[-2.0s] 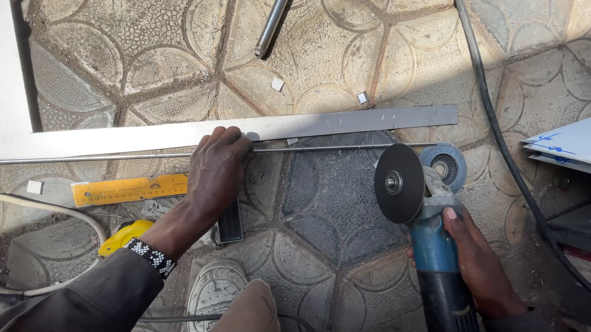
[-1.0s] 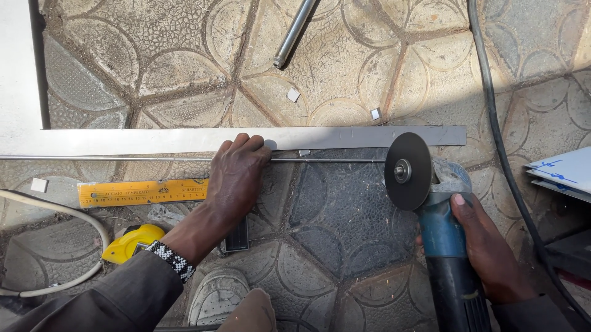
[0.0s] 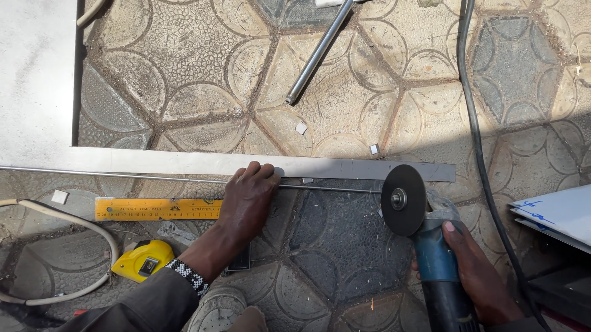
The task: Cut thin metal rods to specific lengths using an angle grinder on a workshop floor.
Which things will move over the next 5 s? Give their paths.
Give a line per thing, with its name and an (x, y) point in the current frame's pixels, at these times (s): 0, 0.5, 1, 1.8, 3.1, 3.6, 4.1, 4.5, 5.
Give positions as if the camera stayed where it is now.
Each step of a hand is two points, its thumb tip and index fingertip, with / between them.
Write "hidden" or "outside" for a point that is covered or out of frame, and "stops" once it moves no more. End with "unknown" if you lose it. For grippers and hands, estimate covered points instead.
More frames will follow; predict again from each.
blue angle grinder: (433, 243) (432, 247) (432, 236) (435, 243) (442, 248) (438, 253) (435, 257) (433, 259) (436, 252)
left hand: (258, 190)/(276, 182) (260, 190)/(277, 182) (260, 189)/(276, 182) (262, 189)/(276, 184) (263, 188)/(276, 185) (281, 185)/(286, 197) stops
right hand: (447, 224)/(425, 235) (445, 229)/(427, 233) (447, 221)/(427, 226) (447, 225)/(428, 231) (463, 231)/(436, 241) (456, 235)/(433, 233) (452, 240)/(431, 241) (451, 243)/(428, 241) (453, 234)/(432, 236)

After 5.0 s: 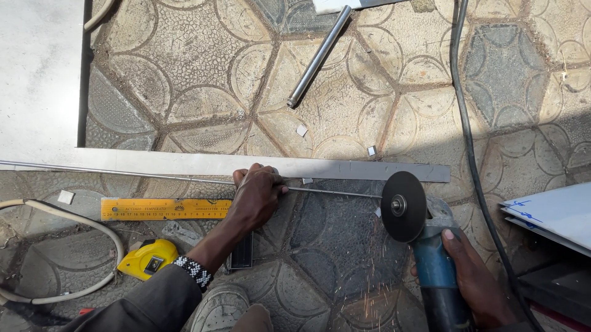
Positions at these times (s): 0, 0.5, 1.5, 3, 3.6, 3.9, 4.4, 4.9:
blue angle grinder: (431, 249) (428, 255) (437, 278) (422, 285) (425, 277) (425, 272) (426, 266) (422, 271)
long thin metal rod: (219, 182) (220, 183) (213, 184) (241, 194) (235, 197) (235, 197) (231, 198) (227, 197)
left hand: (283, 185)/(286, 197) (281, 185)/(283, 201) (295, 192)/(305, 192) (319, 201)/(319, 211) (322, 199)/(317, 212) (320, 193)/(318, 218) (317, 202)/(315, 218) (321, 198)/(317, 214)
right hand: (447, 232)/(427, 233) (442, 240)/(424, 231) (461, 270)/(427, 270) (440, 275)/(424, 256) (444, 270)/(427, 251) (442, 262)/(423, 252) (442, 256)/(424, 243) (432, 259)/(417, 244)

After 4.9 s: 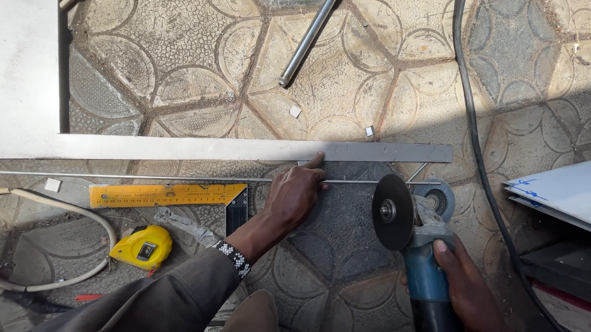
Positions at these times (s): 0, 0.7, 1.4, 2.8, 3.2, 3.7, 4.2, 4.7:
blue angle grinder: (423, 252) (427, 243) (426, 238) (426, 237) (423, 246) (424, 241) (426, 235) (422, 238)
left hand: (318, 179)/(314, 196) (322, 183)/(310, 197) (323, 183)/(312, 193) (320, 180)/(321, 185) (323, 176)/(313, 188) (323, 177)/(318, 187) (323, 178)/(319, 187) (321, 175)/(322, 183)
right hand: (433, 239)/(417, 224) (444, 230)/(423, 227) (441, 225)/(419, 224) (441, 222)/(421, 222) (436, 230)/(419, 224) (437, 226)/(422, 223) stops

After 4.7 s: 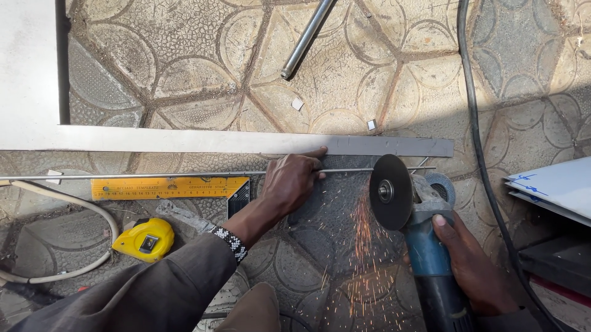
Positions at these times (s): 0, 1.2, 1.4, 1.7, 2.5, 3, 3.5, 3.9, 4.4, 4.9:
blue angle grinder: (424, 232) (437, 287) (433, 303) (431, 323) (436, 306) (439, 298) (443, 289) (446, 289) (437, 294) (445, 292)
long thin metal rod: (218, 173) (199, 181) (202, 185) (223, 206) (245, 218) (239, 218) (233, 220) (233, 222) (233, 214) (228, 219)
left hand: (324, 169)/(325, 177) (261, 186)/(261, 180) (263, 180)/(266, 174) (300, 205)/(304, 199) (334, 211)/(334, 225) (333, 211)/(336, 221) (328, 211)/(332, 229) (334, 215)/(334, 231) (338, 208)/(337, 221) (329, 209)/(332, 225)
right hand: (438, 217)/(420, 215) (457, 280)/(428, 269) (452, 300)/(426, 277) (454, 324)/(439, 277) (451, 298)/(436, 280) (456, 291)/(441, 272) (460, 282)/(443, 269) (464, 282)/(446, 266) (453, 288)/(437, 268) (467, 289)/(446, 267)

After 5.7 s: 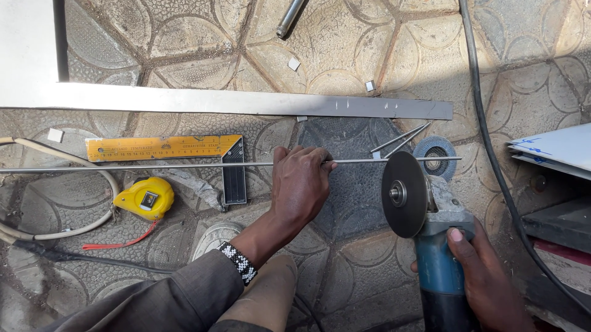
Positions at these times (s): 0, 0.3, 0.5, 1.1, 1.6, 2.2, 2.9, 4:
blue angle grinder: (436, 240) (440, 232) (444, 226) (445, 227) (441, 228) (436, 235) (428, 235) (433, 235)
long thin metal rod: (231, 165) (228, 167) (229, 170) (228, 171) (228, 170) (225, 167) (227, 161) (188, 156)
left hand: (333, 159)/(328, 174) (334, 158)/(328, 178) (329, 161)/(329, 182) (330, 164)/(330, 184) (328, 164)/(328, 182) (330, 159)/(329, 175) (333, 153)/(330, 168) (293, 153)/(313, 140)
right hand: (453, 232)/(439, 218) (458, 220)/(441, 204) (463, 217)/(443, 211) (466, 217)/(448, 210) (461, 220)/(443, 212) (453, 223)/(437, 214) (440, 226)/(428, 218) (455, 225)/(430, 226)

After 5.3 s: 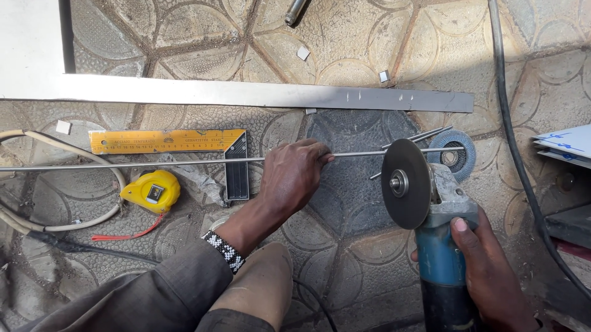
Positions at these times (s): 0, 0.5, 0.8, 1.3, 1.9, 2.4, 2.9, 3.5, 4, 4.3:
blue angle grinder: (438, 231) (445, 223) (443, 227) (446, 223) (437, 231) (449, 228) (453, 219) (441, 223) (450, 216) (446, 218)
left hand: (335, 151)/(327, 163) (337, 160)/(327, 173) (336, 157)/(327, 167) (336, 157)/(327, 172) (347, 141)/(338, 156) (338, 146)/(328, 162) (336, 147)/(330, 160) (338, 135)/(331, 152) (334, 145)/(324, 165) (332, 143)/(325, 161)
right hand: (458, 222)/(450, 196) (466, 212)/(450, 197) (464, 216)/(448, 197) (468, 213)/(450, 201) (449, 219)/(436, 213) (471, 218)/(454, 193) (476, 204)/(454, 187) (456, 211)/(441, 202) (470, 204)/(450, 196) (465, 206)/(445, 198)

